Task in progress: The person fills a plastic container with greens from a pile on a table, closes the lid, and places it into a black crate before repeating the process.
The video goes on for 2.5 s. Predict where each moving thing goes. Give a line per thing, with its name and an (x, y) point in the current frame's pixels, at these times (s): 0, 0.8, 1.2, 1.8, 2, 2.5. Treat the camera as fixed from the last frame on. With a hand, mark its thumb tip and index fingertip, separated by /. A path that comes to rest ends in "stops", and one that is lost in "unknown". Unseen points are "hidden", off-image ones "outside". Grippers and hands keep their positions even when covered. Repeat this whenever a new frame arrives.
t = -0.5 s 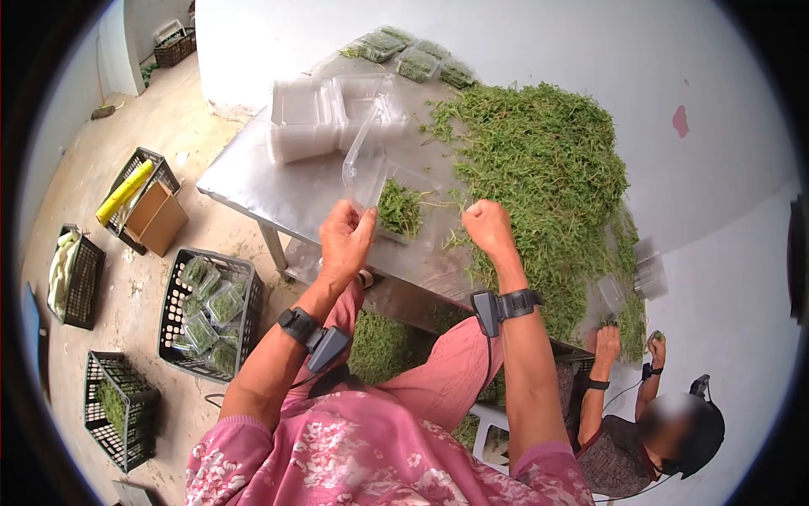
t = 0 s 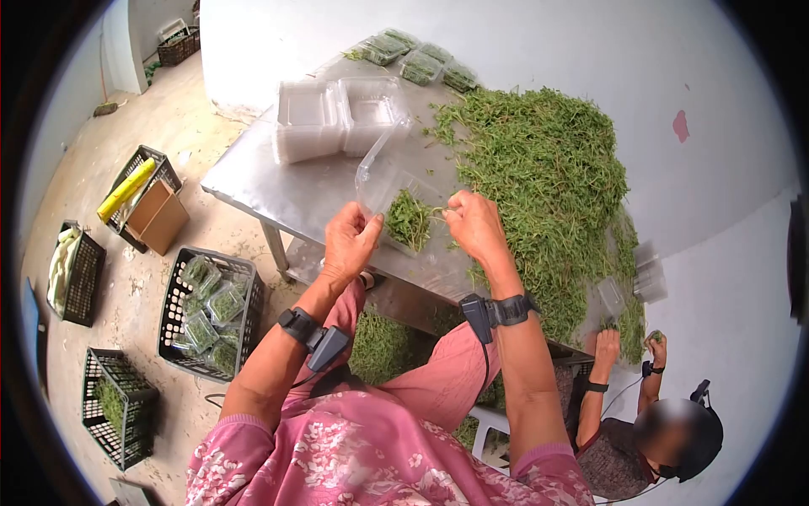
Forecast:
right hand: (445, 212)/(451, 206) (459, 198)/(463, 200) (410, 230)/(408, 227) (423, 235)/(422, 231) (453, 204)/(450, 201) (454, 217)/(450, 221)

